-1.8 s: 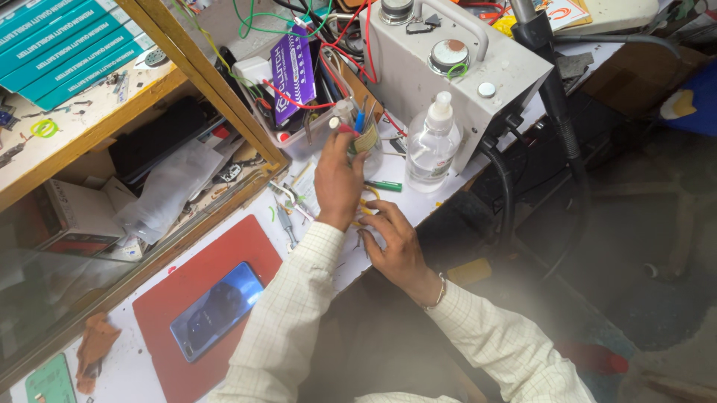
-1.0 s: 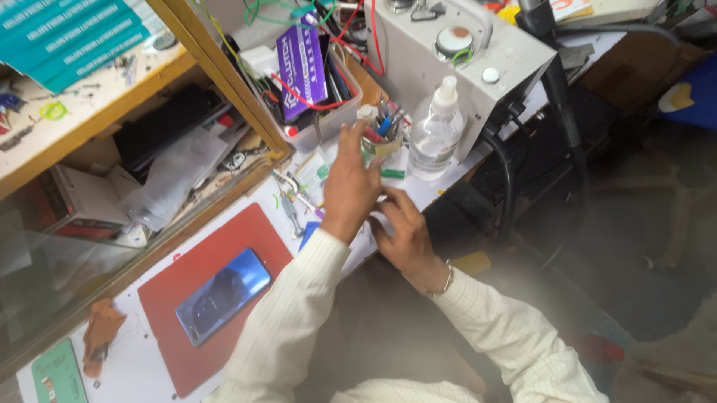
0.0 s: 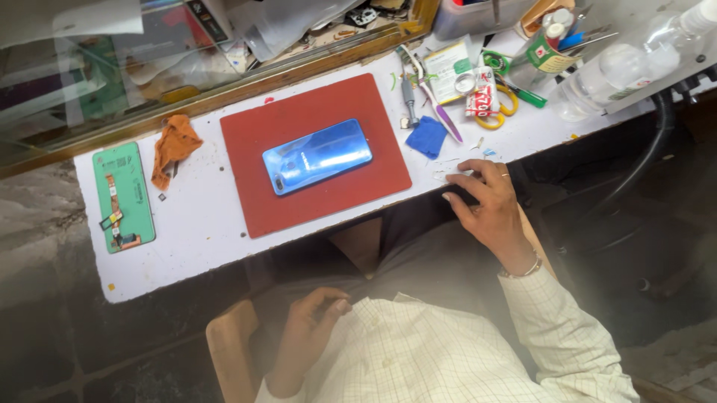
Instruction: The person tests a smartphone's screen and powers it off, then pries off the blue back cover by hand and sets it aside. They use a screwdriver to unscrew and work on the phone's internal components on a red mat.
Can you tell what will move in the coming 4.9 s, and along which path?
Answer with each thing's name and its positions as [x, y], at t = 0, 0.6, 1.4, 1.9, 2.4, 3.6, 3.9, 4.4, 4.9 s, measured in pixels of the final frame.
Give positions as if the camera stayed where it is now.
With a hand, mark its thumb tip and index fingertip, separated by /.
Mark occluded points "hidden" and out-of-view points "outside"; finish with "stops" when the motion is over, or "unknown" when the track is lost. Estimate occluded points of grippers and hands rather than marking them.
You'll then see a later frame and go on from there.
blue smartphone: [317, 157] [317, 157] [317, 157] [317, 157] [329, 151] [329, 172] [329, 165] [316, 157] [319, 156]
strip of clear tape: [446, 175] [446, 176] [391, 190] [344, 210] [261, 189] [302, 208] [315, 205] [305, 156] [297, 154]
left hand: [343, 304]/[347, 298] [360, 296]/[362, 289] [342, 233]/[328, 210] [329, 214]/[332, 213] [253, 193]/[253, 186] [293, 204]/[292, 191] [304, 201]/[297, 182] [293, 155]/[283, 147] [287, 155]/[290, 151]
right hand: [451, 194]/[452, 178] [458, 184]/[451, 177] [413, 179]/[406, 176] [358, 200]/[355, 200] [336, 163]/[317, 109] [340, 173]/[336, 154] [343, 172]/[337, 148] [335, 152]/[329, 122] [419, 125]/[423, 104]

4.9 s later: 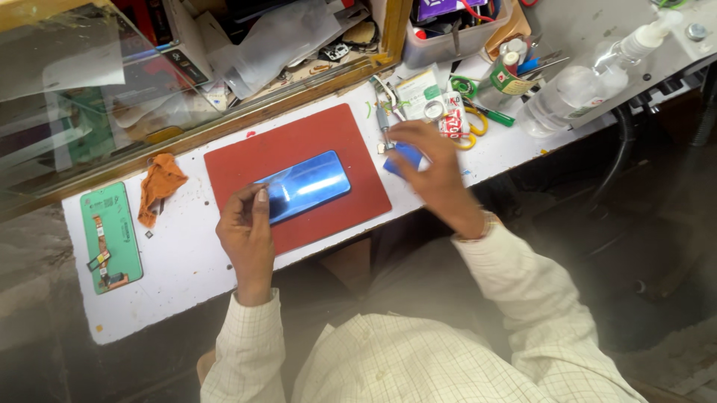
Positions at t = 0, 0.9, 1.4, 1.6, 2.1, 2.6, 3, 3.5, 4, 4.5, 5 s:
yellow-handled scissors: [462, 121] [462, 121] [460, 132] [468, 125] [520, 89] [391, 220] [386, 216] [383, 214] [385, 213] [415, 173] [412, 151]
red and white glue tube: [453, 118] [453, 118] [453, 118] [460, 119] [445, 141] stops
strip of clear tape: [272, 191] [297, 202] [326, 194] [332, 191] [341, 161] [341, 159] [333, 163] [329, 164] [332, 165] [324, 169] [331, 183]
left hand: [262, 194]/[265, 189] [288, 203]/[295, 202] [315, 195]/[323, 193] [323, 191]/[330, 189] [328, 167]/[339, 163] [327, 164]/[336, 152] [324, 166]/[330, 153] [321, 167]/[329, 152] [323, 167]/[333, 152] [316, 172]/[315, 157] [326, 189]/[332, 177]
right hand: [389, 158]/[391, 138] [478, 131]/[478, 122] [461, 144]/[473, 133] [483, 132]/[494, 125] [535, 139]/[538, 121] [400, 247]/[384, 237] [391, 241]/[381, 238] [387, 241]/[383, 241] [391, 241]/[388, 243] [421, 197]/[435, 181] [407, 172]/[408, 154]

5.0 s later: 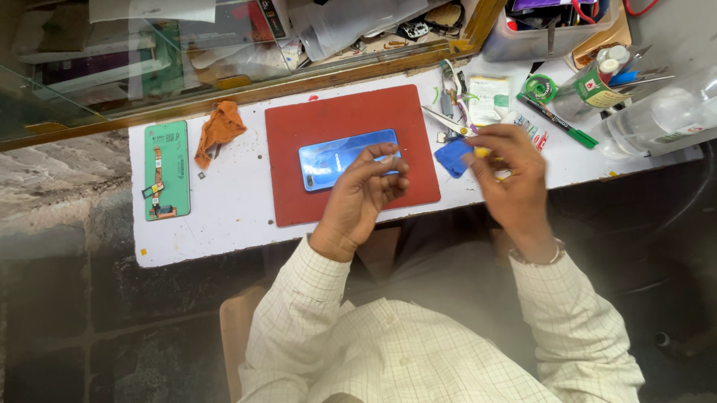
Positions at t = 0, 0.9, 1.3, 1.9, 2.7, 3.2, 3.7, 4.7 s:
blue smartphone: [345, 160] [345, 160] [349, 157] [332, 141] [353, 162] [368, 165] [375, 170] [381, 168]
strip of clear tape: [392, 156] [419, 171] [397, 187] [326, 134] [373, 150] [374, 181] [373, 184] [384, 184]
left hand: [386, 160]/[393, 151] [356, 187]/[350, 152] [321, 192]/[314, 154] [301, 146]/[299, 136] [328, 171]/[319, 145] [335, 194]/[335, 181] [340, 201]/[343, 190] [353, 201]/[359, 194]
right hand: [469, 161]/[475, 142] [429, 178]/[429, 170] [404, 189]/[400, 177] [335, 135]/[337, 129] [383, 160]/[381, 145] [389, 179]/[380, 180] [386, 182]/[379, 183] [397, 184]/[393, 187]

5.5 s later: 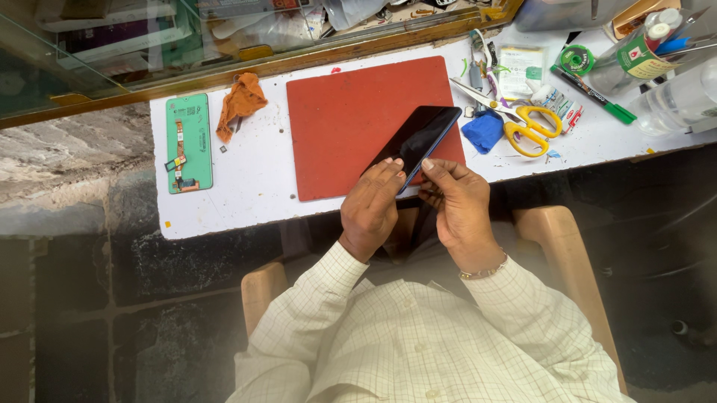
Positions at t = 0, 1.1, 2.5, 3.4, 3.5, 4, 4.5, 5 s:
blue smartphone: [417, 142] [401, 124] [384, 128] [378, 113] [368, 113] [349, 112] [354, 120] [357, 120]
strip of clear tape: [419, 162] [392, 139] [374, 133] [366, 121] [356, 108] hidden hidden hidden
left hand: [391, 176]/[400, 171] [368, 158]/[366, 146] [360, 151]/[357, 139] [353, 143]/[341, 131] [344, 139]/[329, 124] [318, 128]/[305, 120] [326, 136]/[311, 126] [328, 139]/[314, 122]
right hand: [430, 164]/[430, 165] [410, 156]/[404, 138] [383, 138]/[379, 128] [402, 113]/[405, 87] [438, 102]/[447, 71] [501, 138]/[505, 126] [553, 119]/[561, 107] [465, 76]/[468, 70]

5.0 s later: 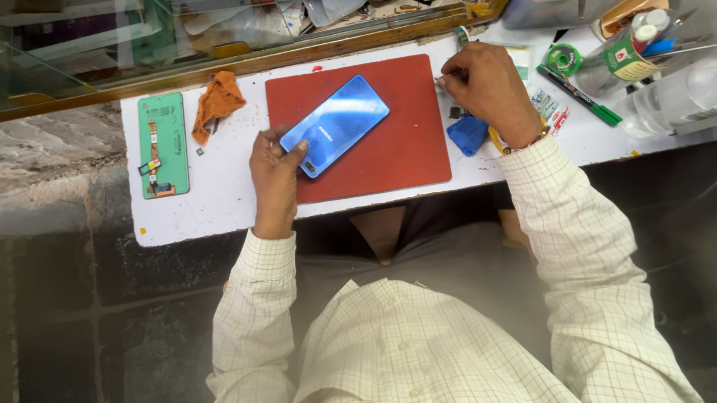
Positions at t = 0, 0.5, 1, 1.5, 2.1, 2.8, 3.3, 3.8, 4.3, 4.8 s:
small clear tape offcut: [438, 82] [437, 80] [329, 139] [325, 153] [321, 154] [366, 117] [339, 123] [338, 121] [335, 121] [331, 124]
left hand: [306, 145]/[291, 127] [322, 164]/[307, 127] [313, 143]/[327, 152] [316, 150]/[320, 157] [316, 150]/[316, 152] [318, 135]/[309, 113] [303, 107]/[297, 93] stops
right hand: [444, 79]/[448, 73] [442, 75]/[441, 74] [336, 139]/[350, 132] [323, 154]/[336, 145] [331, 151]/[329, 148] [376, 119]/[373, 115] [346, 121]/[344, 119] [345, 117]/[344, 114] [341, 118]/[343, 115] [337, 121]/[344, 116]

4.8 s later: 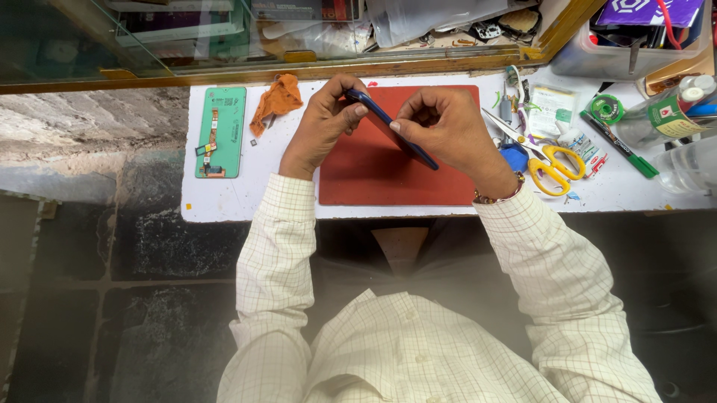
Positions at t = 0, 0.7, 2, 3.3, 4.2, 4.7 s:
blue smartphone: [391, 129] [392, 139] [417, 119] [418, 143] [398, 152] [393, 158]
left hand: [368, 107]/[365, 97] [371, 124]/[365, 110] [401, 102]/[407, 91] [383, 143]/[390, 124] [362, 151]/[368, 140] [359, 156]/[365, 145]
right hand: [396, 124]/[402, 121] [401, 133]/[404, 130] [425, 132]/[416, 99] [422, 165]/[438, 111] [426, 168]/[406, 131] [430, 159]/[400, 137]

